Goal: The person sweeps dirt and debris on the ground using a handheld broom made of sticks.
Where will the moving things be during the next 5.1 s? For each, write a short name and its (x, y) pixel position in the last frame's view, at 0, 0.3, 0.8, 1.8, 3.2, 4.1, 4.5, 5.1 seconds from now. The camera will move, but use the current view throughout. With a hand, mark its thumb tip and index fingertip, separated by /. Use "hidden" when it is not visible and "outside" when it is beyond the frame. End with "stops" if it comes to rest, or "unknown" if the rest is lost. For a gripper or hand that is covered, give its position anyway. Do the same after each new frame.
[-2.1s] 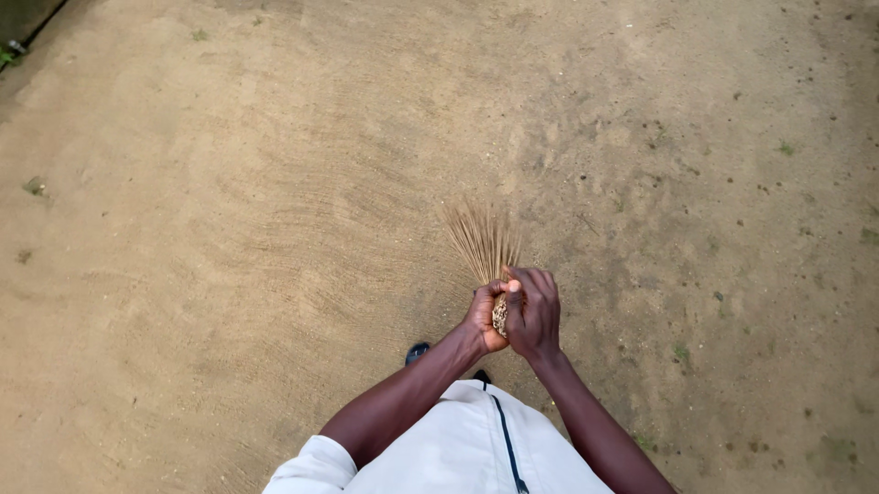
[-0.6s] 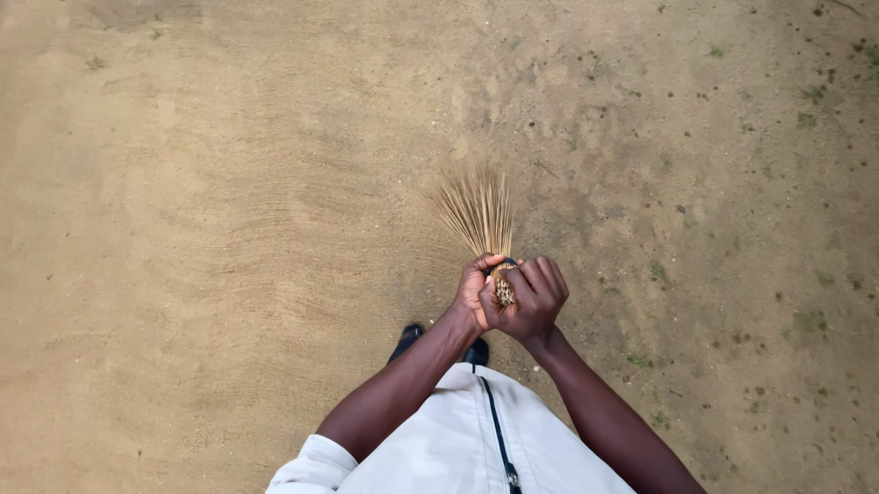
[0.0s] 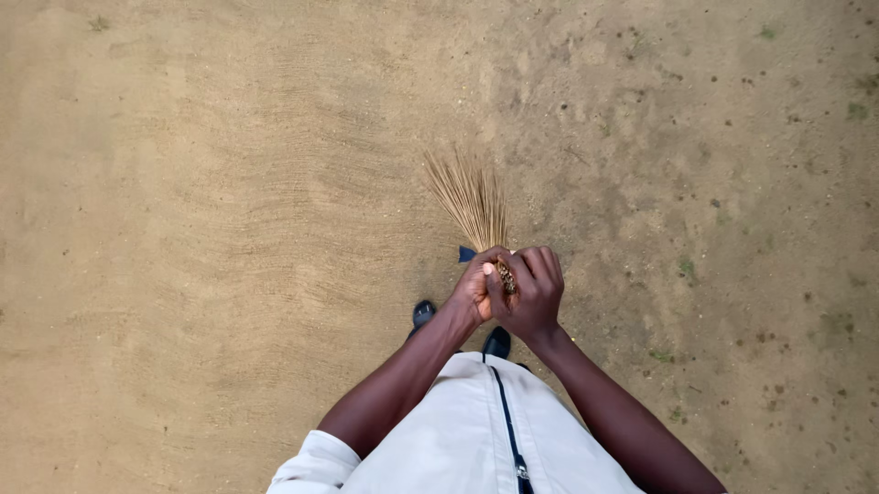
stick broom with blue binding: (479, 224) (439, 210) (394, 211) (463, 188) (469, 159) (467, 133) (485, 91) (520, 118)
left hand: (505, 249)/(508, 259) (472, 260)/(474, 264) (422, 278)/(408, 274) (465, 253)/(446, 237) (475, 202)/(465, 199) (468, 175)/(462, 172) (471, 152)/(461, 132) (499, 155)/(495, 152)
right hand: (488, 267)/(501, 261) (448, 264)/(459, 260) (449, 250)/(454, 244) (505, 229)/(506, 233) (517, 182)/(519, 186) (502, 157)/(504, 162) (506, 129)/(508, 134) (524, 106)/(524, 112)

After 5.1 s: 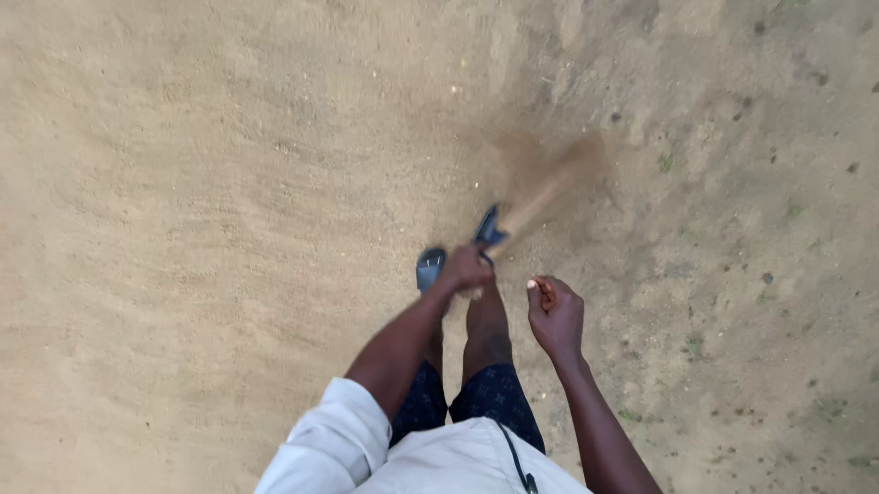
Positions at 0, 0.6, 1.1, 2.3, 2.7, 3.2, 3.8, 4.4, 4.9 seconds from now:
stick broom with blue binding: (536, 200) (380, 110) (603, 138) outside outside outside outside outside outside
left hand: (490, 275)/(489, 246) (426, 191)/(396, 173) (537, 235)/(534, 194) (426, 66)/(391, 46) (530, 82)/(519, 70) (433, 8)/outside (581, 9)/outside outside outside
right hand: (531, 283)/(532, 282) (561, 250)/(561, 250) (594, 234)/(593, 234) (573, 100)/(570, 105) (580, 80)/(580, 86) outside/(596, 6) outside outside outside

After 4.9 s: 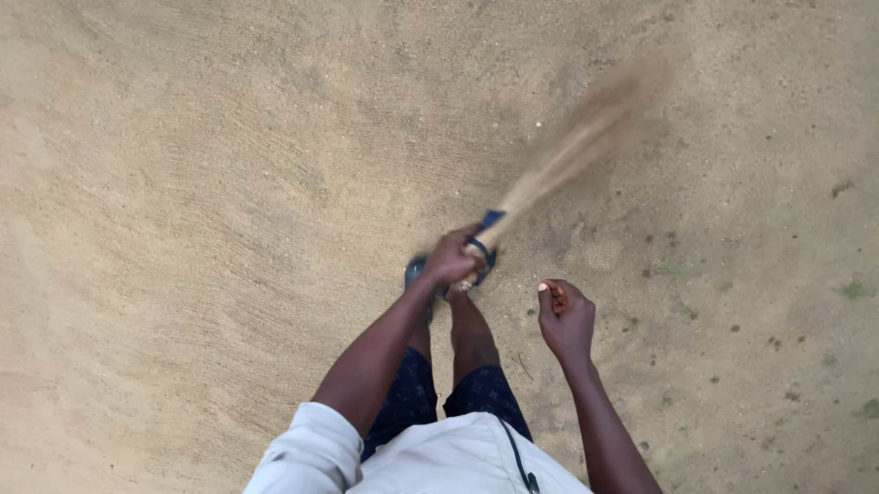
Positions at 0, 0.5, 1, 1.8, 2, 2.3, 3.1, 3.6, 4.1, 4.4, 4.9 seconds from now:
stick broom with blue binding: (547, 172) (427, 113) (513, 57) (587, 79) outside (392, 5) outside outside outside outside outside
left hand: (482, 266)/(479, 225) (438, 191)/(424, 175) (468, 175)/(458, 136) (506, 168)/(510, 133) (451, 120)/(433, 79) (424, 89)/(404, 78) (448, 23)/(413, 2) (576, 44)/(563, 21) outside outside outside
right hand: (543, 287)/(544, 284) (539, 259)/(539, 259) (529, 195)/(528, 196) (533, 164)/(535, 168) (533, 140)/(535, 143) (552, 111)/(551, 116) (615, 33)/(612, 42) outside/(661, 1) outside outside outside

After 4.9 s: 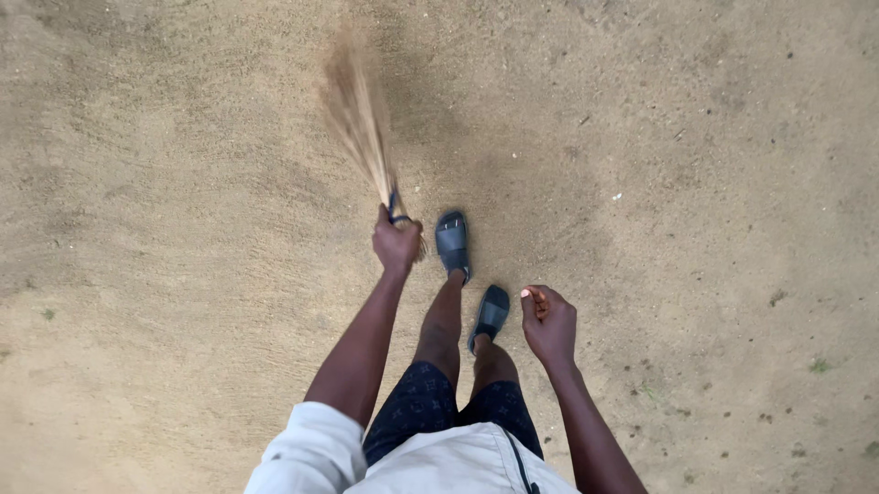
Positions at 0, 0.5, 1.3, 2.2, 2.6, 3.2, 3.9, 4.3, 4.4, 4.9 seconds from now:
stick broom with blue binding: (371, 148) (579, 184) (491, 97) (519, 26) outside outside outside outside outside outside
left hand: (415, 228)/(382, 205) (532, 253)/(533, 230) (503, 181)/(484, 159) (524, 121)/(509, 108) (575, 102)/(553, 60) (561, 54)/(550, 49) outside outside outside outside
right hand: (525, 292)/(525, 291) (538, 273)/(537, 274) (583, 200)/(582, 200) (632, 147)/(628, 151) (660, 105)/(657, 109) (660, 27)/(657, 38) outside outside outside outside

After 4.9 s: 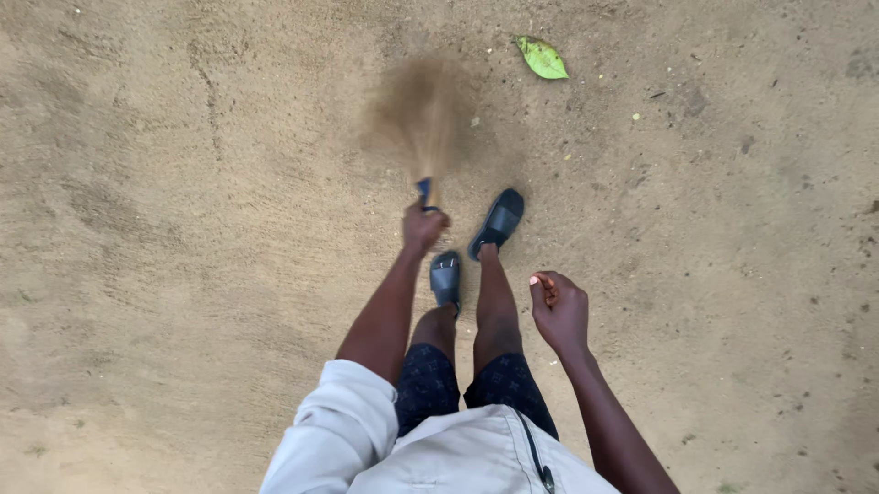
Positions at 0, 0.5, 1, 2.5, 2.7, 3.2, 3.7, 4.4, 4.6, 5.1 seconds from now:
stick broom with blue binding: (427, 140) (497, 104) (533, 117) outside outside outside (58, 117) outside outside outside
large green leaf: (543, 58) (543, 58) (546, 55) (595, 65) stops
left hand: (442, 218)/(435, 204) (476, 233)/(454, 188) (519, 200)/(511, 170) outside outside (114, 104)/(146, 86) (197, 63)/(216, 43) outside outside outside/(411, 15)
right hand: (533, 278)/(535, 276) (573, 235)/(573, 234) (586, 227)/(586, 227) outside outside outside outside/(45, 141) outside unknown

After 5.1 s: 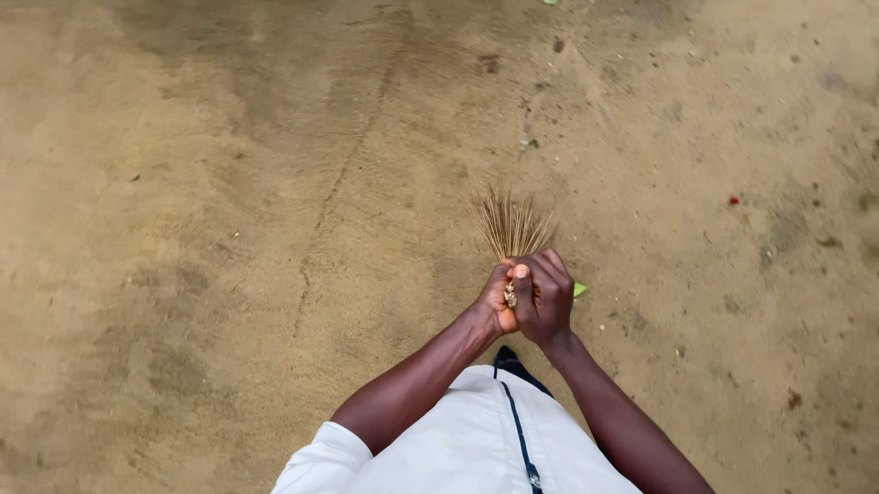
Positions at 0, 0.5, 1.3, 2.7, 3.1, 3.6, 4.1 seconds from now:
stick broom with blue binding: (512, 240) (530, 262) (448, 287) (570, 277) (451, 211) (559, 239) (427, 186)
left hand: (523, 263)/(519, 271) (541, 299)/(549, 304) (462, 347)/(446, 342) (536, 320)/(531, 309) (462, 271)/(443, 263) (523, 278)/(521, 269) (454, 238)/(435, 234)
right hand: (518, 267)/(513, 266) (558, 289)/(545, 291) (574, 326)/(567, 334) (577, 301)/(573, 309) (555, 258)/(552, 263) (550, 238)/(547, 243) (552, 212)/(549, 217)

